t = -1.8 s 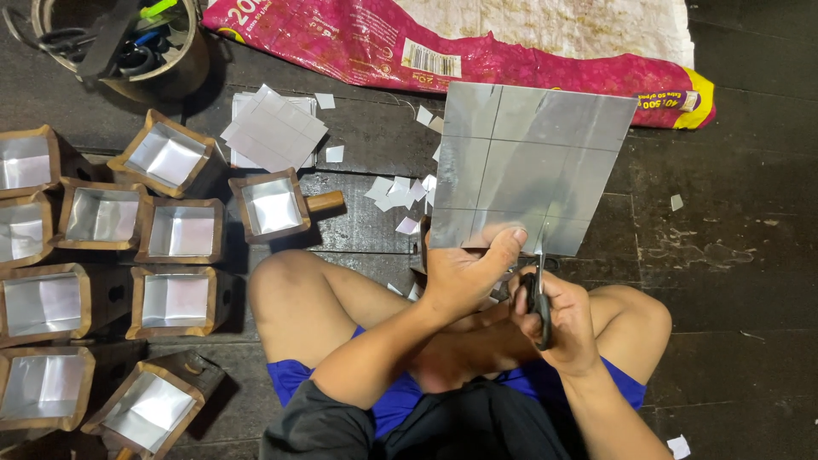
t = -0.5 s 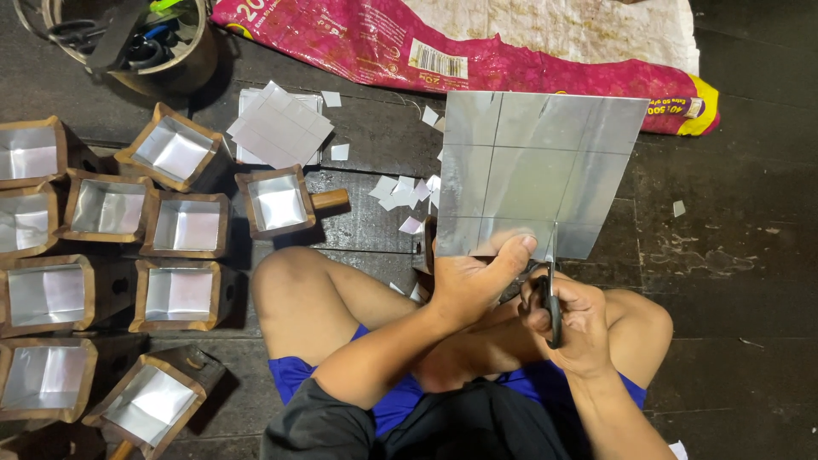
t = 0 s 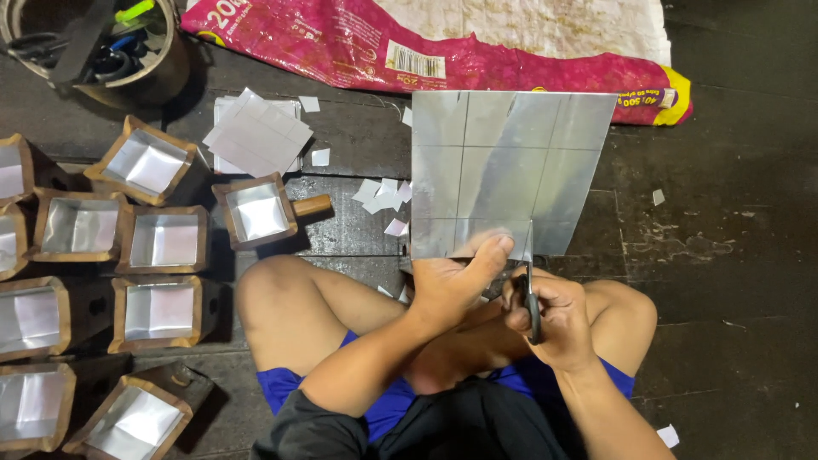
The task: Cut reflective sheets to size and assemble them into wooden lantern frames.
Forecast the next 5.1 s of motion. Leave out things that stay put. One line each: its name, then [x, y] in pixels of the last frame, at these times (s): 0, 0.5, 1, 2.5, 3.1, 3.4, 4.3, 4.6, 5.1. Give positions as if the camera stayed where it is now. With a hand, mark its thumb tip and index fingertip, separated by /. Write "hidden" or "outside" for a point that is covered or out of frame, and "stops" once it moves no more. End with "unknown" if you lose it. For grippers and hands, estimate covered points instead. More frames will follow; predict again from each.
reflective metal sheet with grid lines: [504, 172] [537, 173] [536, 150] [556, 168] [550, 162] [556, 167] [556, 167] [582, 204] [559, 226]
black-handled scissors: [529, 286] [591, 266] [540, 292] [519, 291] [523, 289] [529, 290] [525, 300] [639, 265] hidden
left hand: [507, 245]/[503, 239] [500, 230]/[477, 170] [492, 212]/[468, 231] [510, 230]/[498, 235] [506, 231]/[501, 221] [512, 233]/[505, 230] [497, 223]/[493, 223] [509, 228]/[500, 235] [483, 373]/[486, 325]
right hand: [501, 311]/[517, 320] [529, 266]/[572, 258] [503, 313]/[516, 310] [511, 316]/[501, 312] [505, 314]/[518, 328] [520, 314]/[516, 319] [521, 322]/[506, 325] [578, 258]/[619, 231] [601, 234]/[585, 214]

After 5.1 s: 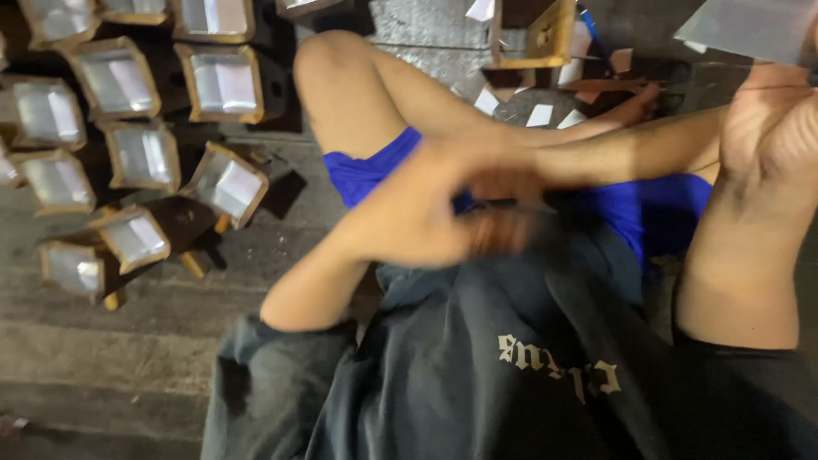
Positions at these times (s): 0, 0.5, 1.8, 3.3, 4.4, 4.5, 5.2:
reflective metal sheet with grid lines: [751, 28] [698, 47] [644, 54] [617, 23] [647, 21] [640, 27] [656, 15]
black-handled scissors: hidden hidden [741, 133] [627, 209] [639, 207] stops
left hand: [532, 238]/[556, 171] [455, 286]/[475, 270] [595, 149]/[588, 144] [600, 123]/[573, 89] [657, 128]/[624, 88] [638, 126]/[607, 88] [646, 145]/[577, 103]
right hand: outside [770, 64]/[761, 39] [641, 130]/[709, 81] [623, 258]/[571, 221] [625, 246]/[600, 250] [623, 245]/[608, 254] [620, 243]/[605, 257]

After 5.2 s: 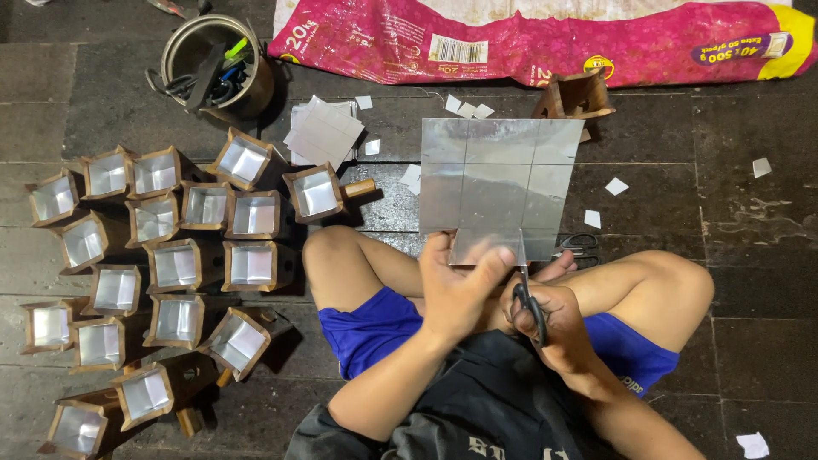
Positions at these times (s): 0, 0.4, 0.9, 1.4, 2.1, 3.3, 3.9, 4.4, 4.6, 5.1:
reflective metal sheet with grid lines: [497, 188] [496, 170] [528, 178] [530, 184] [531, 188] [546, 185] [536, 185] [532, 193] [550, 215] [546, 218]
black-handled scissors: [525, 291] [515, 306] [513, 300] [516, 299] [514, 300] [525, 297] [522, 297] [563, 284] [630, 266] [631, 263]
left hand: [509, 250]/[474, 231] [460, 235]/[417, 207] [486, 244]/[463, 212] [480, 240]/[463, 205] [482, 241]/[470, 206] [496, 247]/[479, 213] [494, 248]/[478, 217] [470, 233]/[468, 223] [490, 241]/[484, 223] [492, 261]/[494, 239]
right hand: [513, 310]/[519, 328] [524, 338]/[516, 341] [510, 328]/[508, 334] [514, 324]/[503, 327] [509, 324]/[500, 327] [515, 320]/[522, 336] [508, 314]/[520, 333] [554, 285]/[551, 280] [562, 263]/[602, 249] [579, 269]/[609, 259]

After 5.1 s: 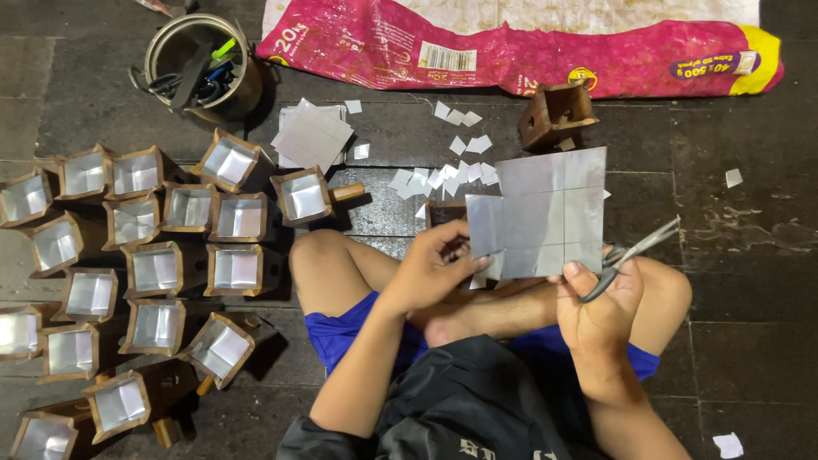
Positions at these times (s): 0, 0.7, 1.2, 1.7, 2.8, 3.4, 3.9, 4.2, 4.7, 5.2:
reflective metal sheet with grid lines: [539, 217] [525, 217] [470, 187] [484, 199] [493, 199] [499, 201] [502, 203] [503, 203] [503, 202] [496, 191]
black-handled scissors: [620, 262] [597, 266] [503, 311] [513, 296] [521, 292] [523, 290] [527, 290] [528, 290] [525, 289] [514, 308]
left hand: [487, 259]/[489, 237] [512, 271]/[510, 271] [464, 225]/[456, 235] [478, 236]/[453, 267] [488, 241]/[483, 252] [504, 239]/[487, 251] [502, 241]/[483, 253] [497, 245]/[478, 251] [501, 257]/[479, 253] [457, 244]/[406, 187]
right hand: [570, 268]/[598, 258] [544, 272]/[570, 257] [497, 337]/[500, 333] [506, 320]/[502, 320] [514, 315]/[511, 321] [516, 308]/[505, 316] [516, 308]/[512, 320] [516, 309]/[515, 324] [517, 318]/[514, 323] [514, 336]/[510, 335]

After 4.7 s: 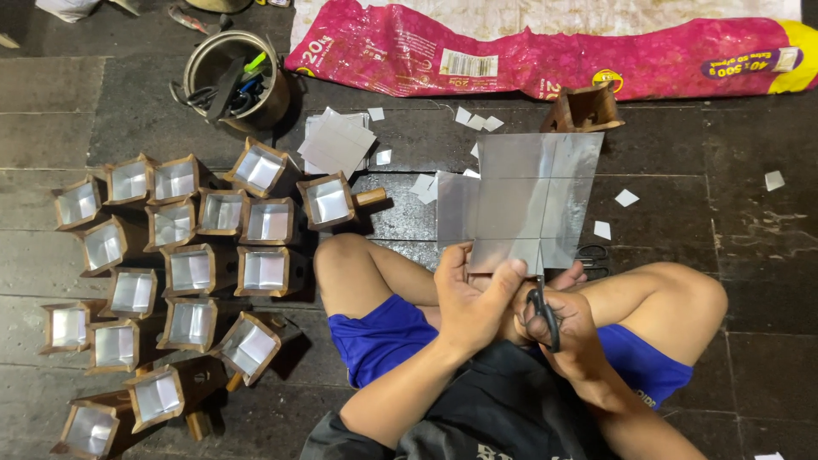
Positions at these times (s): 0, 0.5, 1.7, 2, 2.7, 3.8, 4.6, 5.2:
reflective metal sheet with grid lines: [516, 206] [508, 195] [522, 195] [525, 194] [530, 195] [539, 205] [539, 210] [543, 216]
black-handled scissors: [539, 294] [527, 313] [515, 301] [518, 302] [521, 303] [526, 300] [524, 299] [648, 260]
left hand: [515, 261]/[493, 257] [470, 248]/[419, 192] [490, 242]/[476, 240] [491, 244]/[477, 240] [494, 247]/[476, 252] [495, 251]/[481, 250] [498, 251]/[477, 256] [503, 252]/[492, 227]
right hand: [530, 323]/[529, 328] [527, 340]/[524, 340] [500, 319]/[499, 322] [502, 321]/[509, 331] [511, 324]/[511, 332] [506, 314]/[517, 327] [501, 317]/[516, 332] [579, 264]/[614, 248]

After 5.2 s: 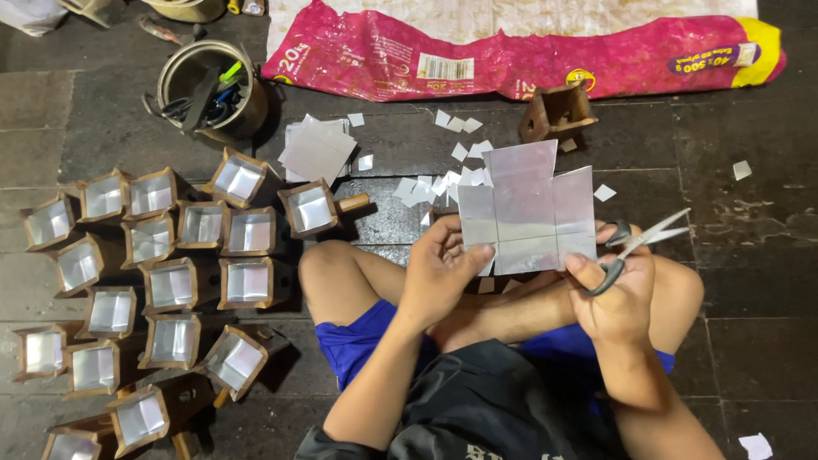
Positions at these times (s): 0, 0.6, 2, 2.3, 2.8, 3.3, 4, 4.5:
reflective metal sheet with grid lines: [525, 211] [512, 221] [480, 209] [480, 209] [485, 213] [483, 211] [484, 210] [470, 209]
black-handled scissors: [628, 249] [596, 260] [515, 300] stops
left hand: [489, 248]/[477, 224] [532, 290]/[531, 268] [489, 247]/[475, 270] [493, 248]/[485, 269] [495, 250]/[494, 262] [496, 249]/[492, 268] [499, 251]/[497, 259] [489, 255]/[482, 259]
right hand: [563, 256]/[595, 239] [549, 268]/[574, 258] [507, 320]/[512, 327] [507, 318]/[504, 324] [511, 317]/[505, 326] [509, 315]/[506, 324] [507, 318]/[507, 320] [501, 312]/[511, 326]

